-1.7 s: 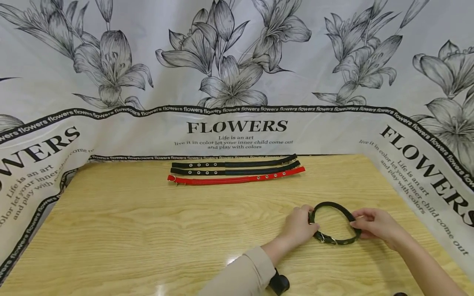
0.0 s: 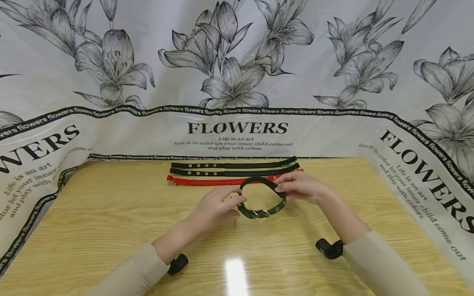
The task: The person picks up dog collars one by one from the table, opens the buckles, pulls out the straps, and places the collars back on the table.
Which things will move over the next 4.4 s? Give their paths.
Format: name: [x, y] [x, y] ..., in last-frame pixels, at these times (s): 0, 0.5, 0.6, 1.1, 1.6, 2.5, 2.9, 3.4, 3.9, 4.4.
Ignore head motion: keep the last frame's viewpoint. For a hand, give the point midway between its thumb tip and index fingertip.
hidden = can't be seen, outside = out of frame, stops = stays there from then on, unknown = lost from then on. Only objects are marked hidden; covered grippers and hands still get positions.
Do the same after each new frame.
dark green dog collar: [261, 198] [250, 205] [247, 203] [237, 212] [237, 216] [244, 218] [244, 218] [246, 218] [243, 214] [241, 206]
left hand: [251, 206] [246, 207] [245, 203] [242, 207] [244, 210] [250, 206] [248, 208] [246, 208] [250, 206] [236, 196]
right hand: [282, 187] [264, 191] [264, 188] [253, 199] [245, 207] [254, 203] [259, 198] [262, 190] [254, 193] [265, 200]

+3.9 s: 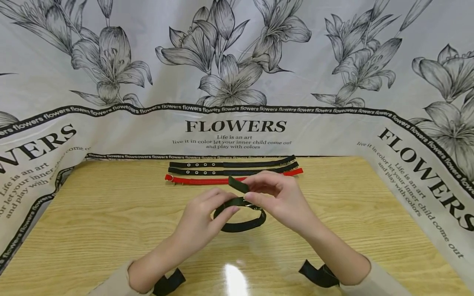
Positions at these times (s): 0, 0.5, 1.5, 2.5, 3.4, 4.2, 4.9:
dark green dog collar: [240, 212] [238, 204] [235, 206] [234, 205] [235, 209] [237, 209] [235, 215]
left hand: [247, 204] [233, 194] [234, 192] [228, 187] [231, 189] [230, 191] [213, 187]
right hand: [251, 190] [263, 198] [257, 201] [259, 201] [258, 203] [260, 198] [275, 191]

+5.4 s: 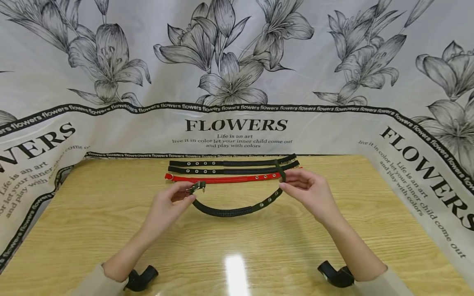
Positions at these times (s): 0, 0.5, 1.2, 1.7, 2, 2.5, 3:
dark green dog collar: [236, 211] [236, 194] [237, 193] [237, 191] stops
left hand: [203, 192] [187, 192] [180, 186] [177, 181] stops
right hand: [288, 180] [295, 173] [301, 175] [303, 175] [306, 176] [303, 179] [304, 179]

